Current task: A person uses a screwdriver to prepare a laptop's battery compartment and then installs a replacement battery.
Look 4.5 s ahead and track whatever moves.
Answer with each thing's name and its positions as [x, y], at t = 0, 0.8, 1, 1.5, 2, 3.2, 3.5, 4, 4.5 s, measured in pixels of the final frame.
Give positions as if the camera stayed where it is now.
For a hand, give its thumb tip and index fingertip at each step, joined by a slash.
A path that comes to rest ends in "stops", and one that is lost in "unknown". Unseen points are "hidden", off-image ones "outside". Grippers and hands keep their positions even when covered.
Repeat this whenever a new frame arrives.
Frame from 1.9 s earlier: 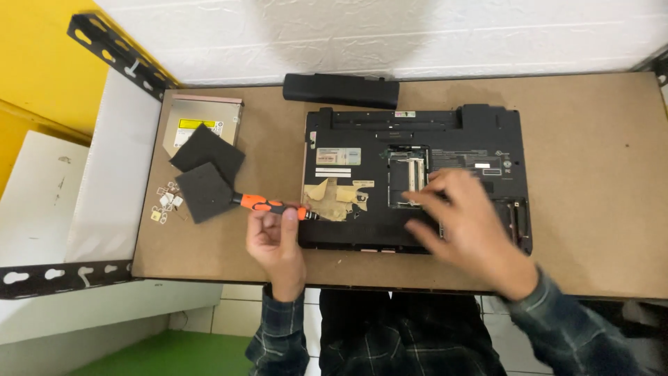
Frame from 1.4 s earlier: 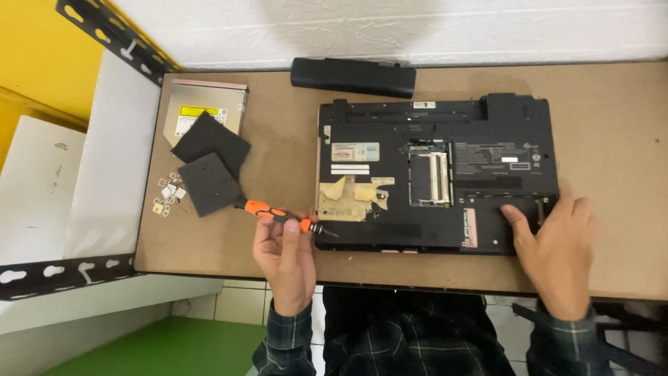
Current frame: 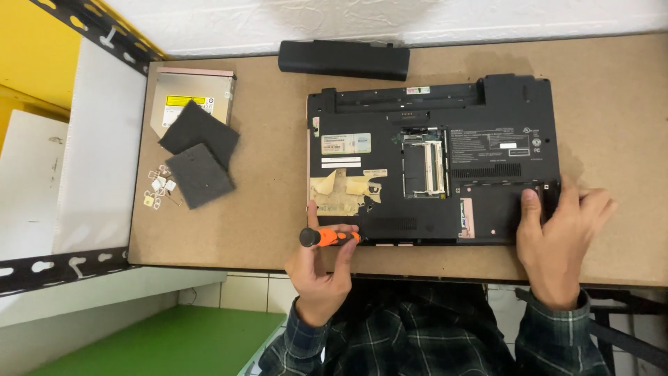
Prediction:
orange and black screwdriver: [331, 237] [361, 242] [357, 239] [362, 236] [351, 234] [363, 237] [365, 228] [363, 234] [371, 229]
left hand: [353, 239]/[329, 215] [353, 244]/[373, 229] [361, 253]/[370, 223] [364, 247]/[366, 250] [355, 247]/[359, 252] [372, 241]/[370, 231] [385, 255]/[377, 217] [386, 250]/[372, 223] [378, 239]/[369, 229]
right hand: [528, 189]/[557, 171] [435, 243]/[410, 196] [360, 235]/[347, 239] [351, 255]/[342, 235] [344, 251]/[330, 236] [345, 266]/[346, 239] [352, 246]/[347, 233] [358, 247]/[358, 238] [354, 265]/[363, 226]

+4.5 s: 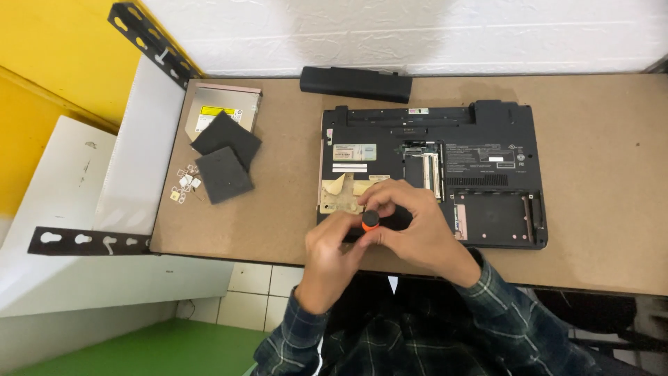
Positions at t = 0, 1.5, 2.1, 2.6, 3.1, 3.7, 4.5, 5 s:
orange and black screwdriver: [371, 221] [354, 226] [363, 228] [353, 222] [340, 223] [342, 112] [396, 41] [406, 40]
black laptop: [431, 175] [431, 175] [431, 175] [431, 175] [431, 175] [432, 177] [415, 177] [435, 150]
left hand: [376, 232]/[369, 224] [365, 237]/[367, 216] [364, 231]/[365, 233] [359, 233]/[371, 213] [354, 233]/[360, 218] [361, 121]/[351, 105] [412, 48]/[402, 38] [433, 59]/[425, 38]
right hand: [355, 248]/[364, 217] [349, 237]/[334, 215] [340, 252]/[350, 239] [390, 234]/[377, 197] [394, 241]/[390, 230] [501, 125]/[502, 102] [472, 115]/[494, 97] [522, 97]/[550, 80]

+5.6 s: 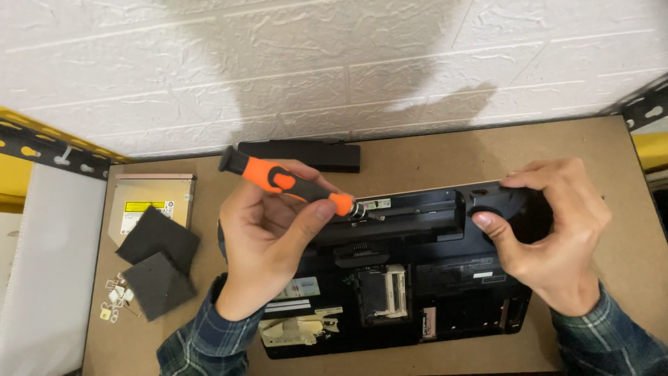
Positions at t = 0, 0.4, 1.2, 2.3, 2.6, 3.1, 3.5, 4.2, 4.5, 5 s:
orange and black screwdriver: [295, 186] [332, 183] [267, 211] [268, 185] [269, 222] [274, 277] [259, 336] [308, 369] [304, 369] [242, 302]
black laptop: [384, 272] [384, 268] [388, 262] [390, 259] [392, 259] [377, 274] [377, 274] [377, 274] [377, 274] [384, 263]
left hand: [332, 203]/[318, 180] [366, 202]/[361, 187] [300, 221]/[281, 211] [296, 194]/[281, 185] [305, 232]/[291, 220] [318, 284]/[289, 264] [309, 331]/[271, 312] [355, 340]/[305, 355] [351, 339]/[305, 350] [285, 282]/[250, 277]
right hand: [475, 209]/[506, 186] [467, 201]/[497, 179] [455, 187]/[481, 172] [452, 177]/[464, 170] [439, 178]/[452, 174] [367, 277]/[349, 271] [364, 270]/[355, 280] [362, 270]/[353, 281] [361, 268]/[352, 279] [353, 213]/[364, 159]

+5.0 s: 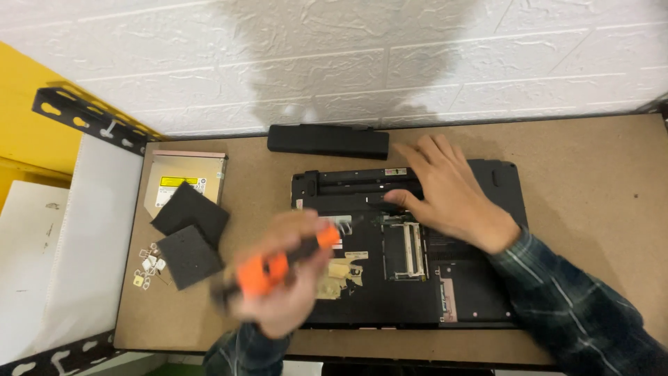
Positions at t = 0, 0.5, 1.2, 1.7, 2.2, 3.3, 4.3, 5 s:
orange and black screwdriver: [284, 261] [297, 182] [301, 205] [318, 208] [340, 192] [342, 175] [343, 174] [345, 169]
left hand: [323, 248]/[295, 236] [324, 185]/[306, 176] [334, 206]/[316, 200] [347, 207]/[333, 200] [356, 198]/[349, 190] [356, 194]/[348, 193] [354, 194]/[354, 198] [358, 185]/[350, 191]
right hand: [384, 193]/[396, 143] [382, 188]/[411, 173] [417, 185]/[417, 176] [415, 184]/[414, 174] [405, 173]/[410, 170] [334, 185]/[314, 169] [336, 185]/[328, 176] [326, 190]/[331, 160]

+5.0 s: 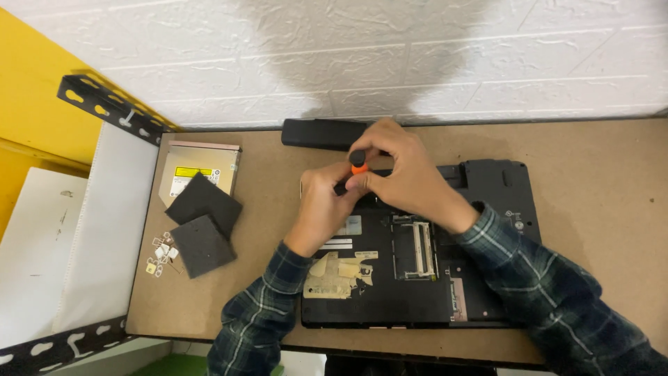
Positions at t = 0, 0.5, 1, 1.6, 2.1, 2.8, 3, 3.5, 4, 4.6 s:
orange and black screwdriver: [358, 165] [360, 169] [351, 171] [356, 171] [357, 176] [357, 178] [360, 175] [347, 176] [184, 217] [216, 232]
long black laptop battery: [338, 134] [338, 134] [338, 134] [338, 134] [338, 134] [338, 134] [338, 134] [338, 134] [338, 137] [370, 130]
left hand: [370, 182]/[362, 187] [368, 183]/[362, 180] [371, 187]/[365, 184] [368, 186]/[366, 181] [374, 185]/[364, 189] [367, 185]/[367, 185] [378, 189]/[364, 182] [365, 185]/[361, 180] [204, 218]/[198, 203] [228, 247]/[219, 229]
right hand: [340, 185]/[345, 156] [343, 194]/[337, 164] [348, 172]/[337, 160] [347, 183]/[345, 158] [350, 188]/[346, 165] [345, 196]/[342, 173] [348, 195]/[347, 172] [347, 198]/[345, 160] [372, 162]/[374, 125] [406, 147]/[409, 114]

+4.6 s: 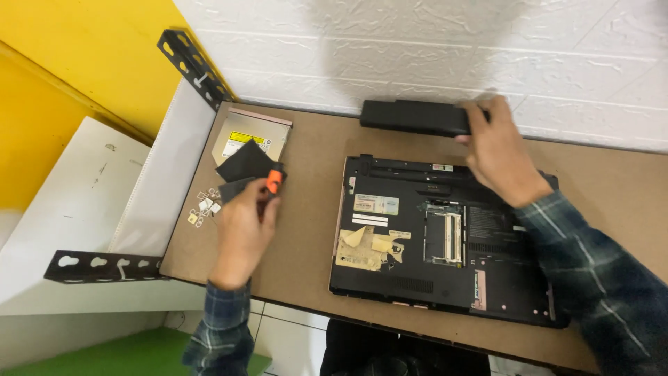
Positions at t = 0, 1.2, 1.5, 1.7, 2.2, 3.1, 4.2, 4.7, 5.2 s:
orange and black screwdriver: [273, 182] [342, 144] stops
long black laptop battery: [422, 118] [455, 153] [455, 168] [457, 165] [459, 142] [399, 151] [445, 170] [447, 169] [451, 174]
left hand: [276, 202]/[270, 184] [396, 174]/[392, 115] [389, 167]/[400, 155] [388, 166]/[396, 151] [383, 154]/[381, 122] [405, 153]/[415, 124] [449, 171]/[461, 155] [450, 175]/[460, 155] [444, 192]/[456, 161]
right hand: [452, 138]/[460, 109] [501, 168]/[510, 140] [513, 169]/[522, 153] [513, 163]/[532, 149] [493, 184]/[543, 125] [495, 161]/[498, 176] [515, 149]/[510, 156] [518, 145]/[507, 151] [510, 148]/[499, 152]

